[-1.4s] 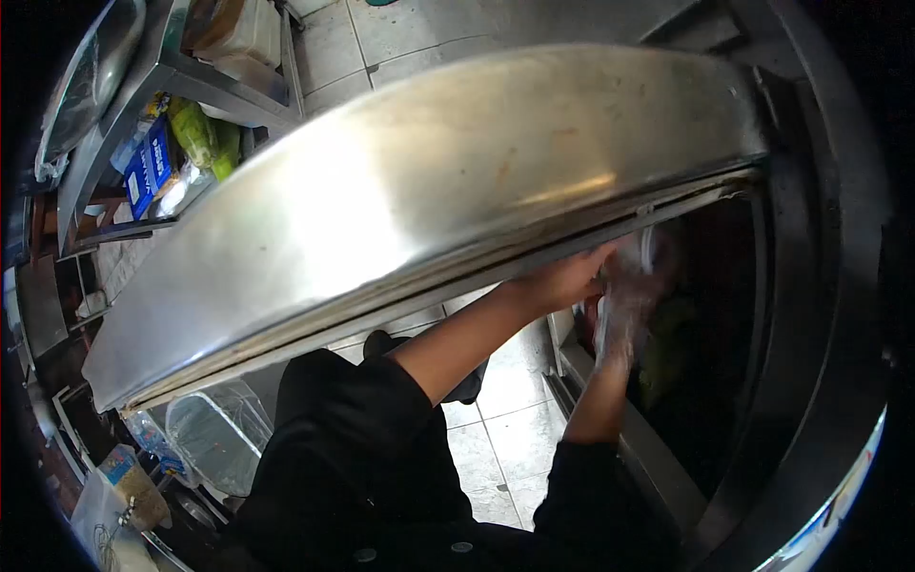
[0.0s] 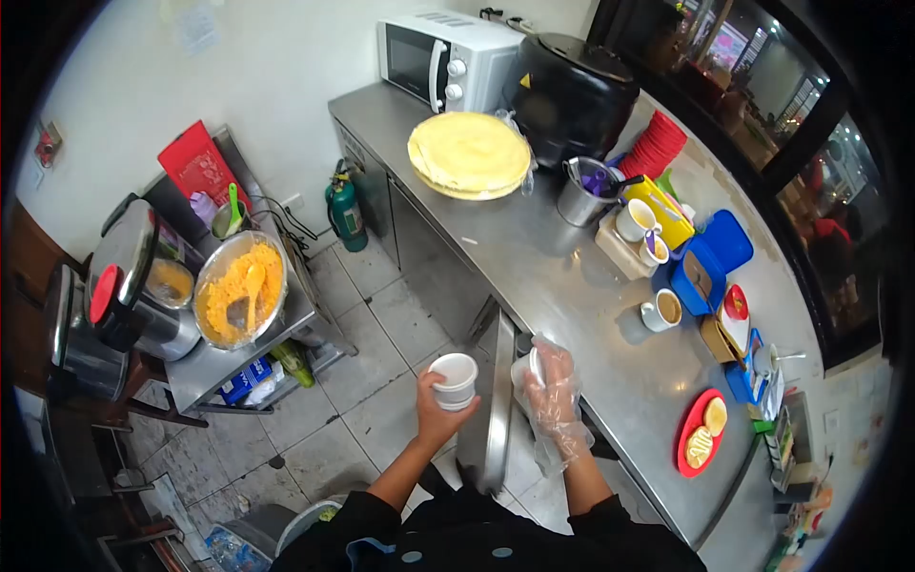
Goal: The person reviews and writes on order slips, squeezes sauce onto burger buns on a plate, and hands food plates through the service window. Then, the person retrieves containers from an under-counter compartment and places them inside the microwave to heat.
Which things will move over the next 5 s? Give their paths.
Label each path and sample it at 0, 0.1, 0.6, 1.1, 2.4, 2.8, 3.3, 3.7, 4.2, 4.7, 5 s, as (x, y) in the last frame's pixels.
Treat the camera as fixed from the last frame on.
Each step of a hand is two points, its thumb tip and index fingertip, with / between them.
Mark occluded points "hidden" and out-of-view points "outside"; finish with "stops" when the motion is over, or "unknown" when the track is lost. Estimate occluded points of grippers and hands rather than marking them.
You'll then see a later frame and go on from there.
small white food container: (453, 383) (469, 359) (398, 99) (423, 111) (401, 99) (397, 87) (406, 91) (433, 64) (387, 62) (420, 60) (410, 33)
small white food container: (535, 372) (543, 340) (526, 152) (447, 73) (464, 26) (464, 26) (464, 26) (464, 26) (464, 26) (455, 15) (407, 7)
round white plastic lid: (453, 372) (470, 348) (394, 88) (426, 110) (423, 103) (423, 103) (423, 103) (426, 118) (388, 50) (397, 45) (403, 41)
round white plastic lid: (538, 368) (539, 335) (534, 144) (444, 69) (463, 21) (463, 21) (463, 21) (463, 21) (463, 21) (461, 18) (416, 21)
microwave door: (412, 66) (412, 66) (412, 66) (412, 66) (405, 43) (402, 36) (352, 22) stops
left hand: (476, 397)/(442, 378) (486, 379)/(453, 354) (414, 104)/(382, 99) (428, 126)/(416, 112) (404, 118)/(409, 97) (401, 101)/(405, 89) (415, 105)/(405, 90) (439, 69)/(426, 54) (394, 80)/(398, 56) (428, 65)/(417, 53) (413, 47)/(402, 27)
right hand: (526, 376)/(540, 344) (528, 345)/(542, 311) (527, 142)/(533, 128) (437, 75)/(445, 60) (418, 57)/(431, 66) (414, 57)/(416, 63) (360, 65)/(374, 69) (418, 126)/(427, 117) (382, 60)/(396, 55) (455, 28)/(462, 16) (413, 25)/(425, 20)

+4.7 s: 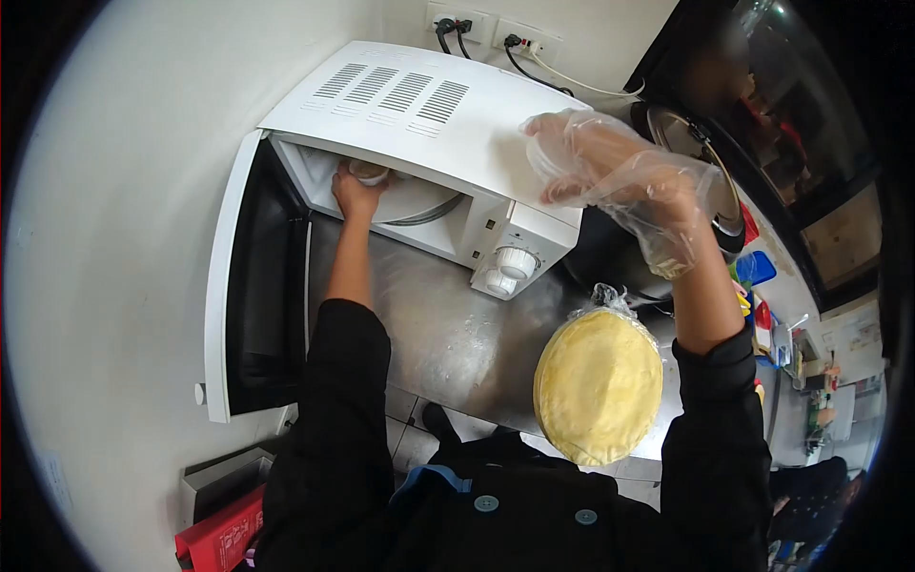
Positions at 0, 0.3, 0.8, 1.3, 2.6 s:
small white food container: (552, 153) (495, 227) (428, 227) (491, 206) hidden
round white plastic lid: (456, 309) (483, 308) (531, 307) (663, 401) (701, 499)
round white plastic lid: (555, 147) (487, 226) (520, 306) (655, 399) (696, 496)
microwave door: (257, 279) (257, 279) (257, 279) (253, 277) (401, 224)
left hand: (388, 179)/(349, 156) (492, 293)/(422, 230) (436, 242)/(397, 207) (178, 309)/(143, 320) (511, 286)/(482, 272)
right hand: (560, 194)/(544, 135) (498, 255)/(503, 206) (519, 338)/(532, 259) (637, 415)/(671, 368) (683, 500)/(710, 484)

